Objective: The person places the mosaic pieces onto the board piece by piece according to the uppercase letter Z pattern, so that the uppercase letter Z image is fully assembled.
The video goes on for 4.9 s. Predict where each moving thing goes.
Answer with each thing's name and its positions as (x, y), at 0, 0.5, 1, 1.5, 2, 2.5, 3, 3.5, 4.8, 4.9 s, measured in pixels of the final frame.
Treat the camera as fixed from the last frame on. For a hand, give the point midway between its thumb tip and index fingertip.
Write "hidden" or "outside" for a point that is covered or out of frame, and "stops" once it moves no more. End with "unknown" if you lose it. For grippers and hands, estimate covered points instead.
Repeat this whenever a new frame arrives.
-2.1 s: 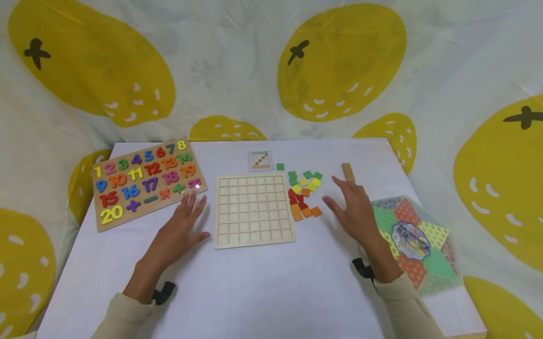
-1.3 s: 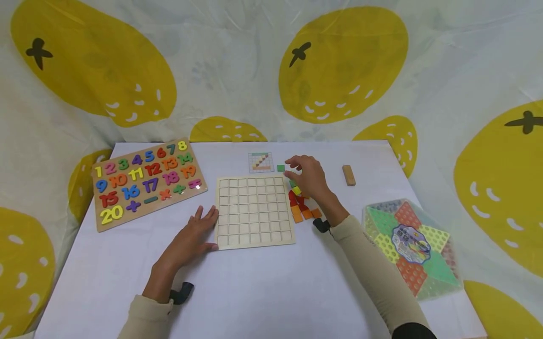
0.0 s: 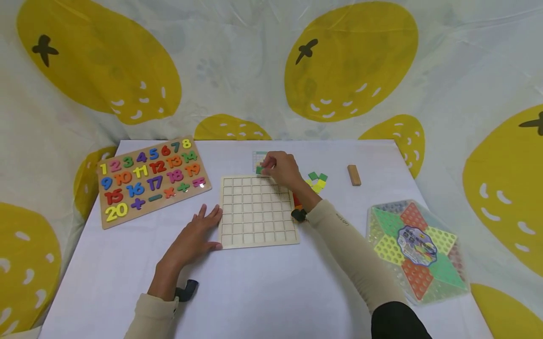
green square tile: (260, 170) (237, 180) stops
green square tile: (297, 176) (297, 176) (297, 176) (297, 176) (296, 176) (292, 172) (269, 172) (246, 180) stops
right hand: (267, 170) (245, 180) (246, 179) (285, 172) (303, 175) (299, 169) (275, 168) (254, 178) (301, 181) (302, 182)

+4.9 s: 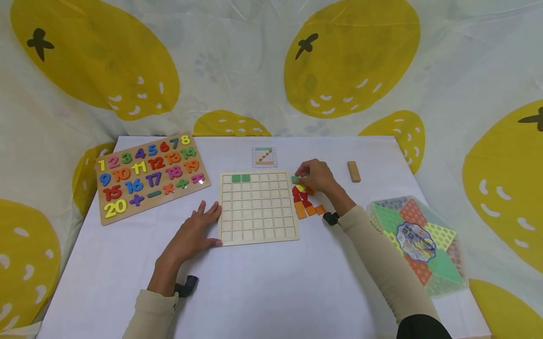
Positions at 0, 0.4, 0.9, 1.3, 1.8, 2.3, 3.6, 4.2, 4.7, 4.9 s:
green square tile: (295, 179) (292, 175) (266, 174) (254, 177) stops
green square tile: (313, 172) (313, 172) (313, 172) (313, 172) (313, 172) hidden (287, 169) (263, 175) stops
right hand: (302, 178) (300, 172) (273, 172) (262, 175) (265, 174) (299, 169) (294, 168) (271, 174) (275, 173) (286, 171)

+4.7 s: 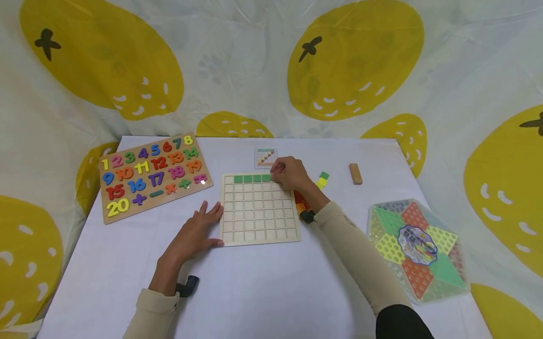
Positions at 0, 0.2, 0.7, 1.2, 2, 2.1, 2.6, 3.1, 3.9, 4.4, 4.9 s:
green square tile: (324, 175) (324, 175) (323, 174) (321, 175) (279, 177) stops
red quarter-circle tile: (297, 192) (297, 192) (297, 192) (297, 192) (297, 192) (297, 192) (297, 192) (296, 192) (290, 187) (275, 186) (274, 186)
right hand: (277, 175) (288, 172) (325, 172) (328, 174) (287, 175) (284, 175) (284, 177) (301, 189) (297, 186) (278, 185) (280, 182)

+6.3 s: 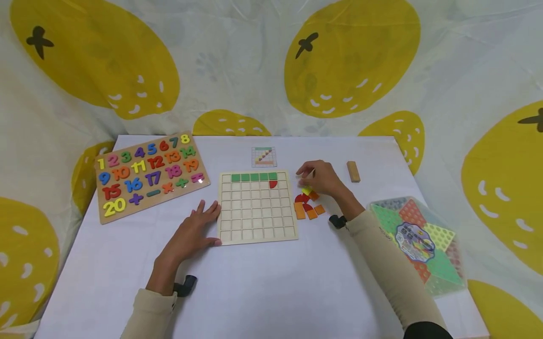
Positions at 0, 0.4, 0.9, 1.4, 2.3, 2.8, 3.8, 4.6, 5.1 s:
yellow square tile: hidden (306, 182) (294, 182) (269, 183) (265, 185) stops
red quarter-circle tile: (298, 199) (298, 199) (298, 199) (298, 199) (298, 199) (298, 199) (292, 193) (267, 194) (265, 194)
right hand: (303, 179) (311, 182) (299, 179) (276, 181) (277, 182) (301, 192) (297, 193) (272, 192) (270, 192)

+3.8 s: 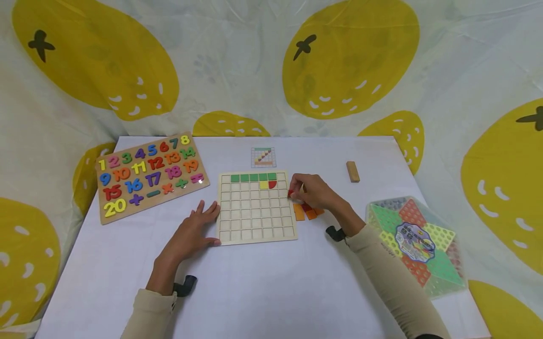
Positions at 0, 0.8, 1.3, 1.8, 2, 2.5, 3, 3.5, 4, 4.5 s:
red quarter-circle tile: (291, 194) (266, 195) stops
yellow square tile: hidden hidden hidden hidden hidden (306, 194) (296, 191) (267, 195) (255, 195) (254, 196)
right hand: (296, 194) (271, 193) (269, 193) (288, 188) (302, 189) (311, 195) (301, 191) (275, 193) (261, 192) (262, 197)

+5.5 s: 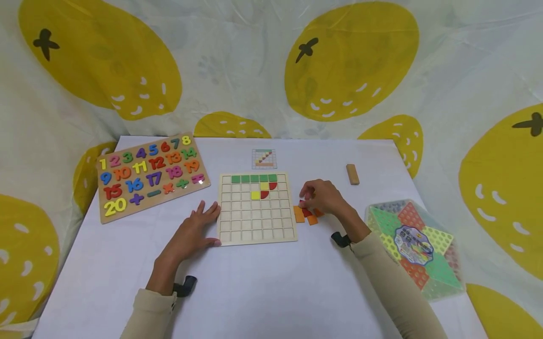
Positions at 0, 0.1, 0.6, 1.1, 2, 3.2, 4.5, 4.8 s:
red quarter-circle tile: (303, 204) (303, 204) (301, 205) (274, 201) (256, 206) stops
right hand: (306, 202) (307, 203) (305, 204) (278, 202) (261, 206) (288, 188) (324, 185) (320, 183)

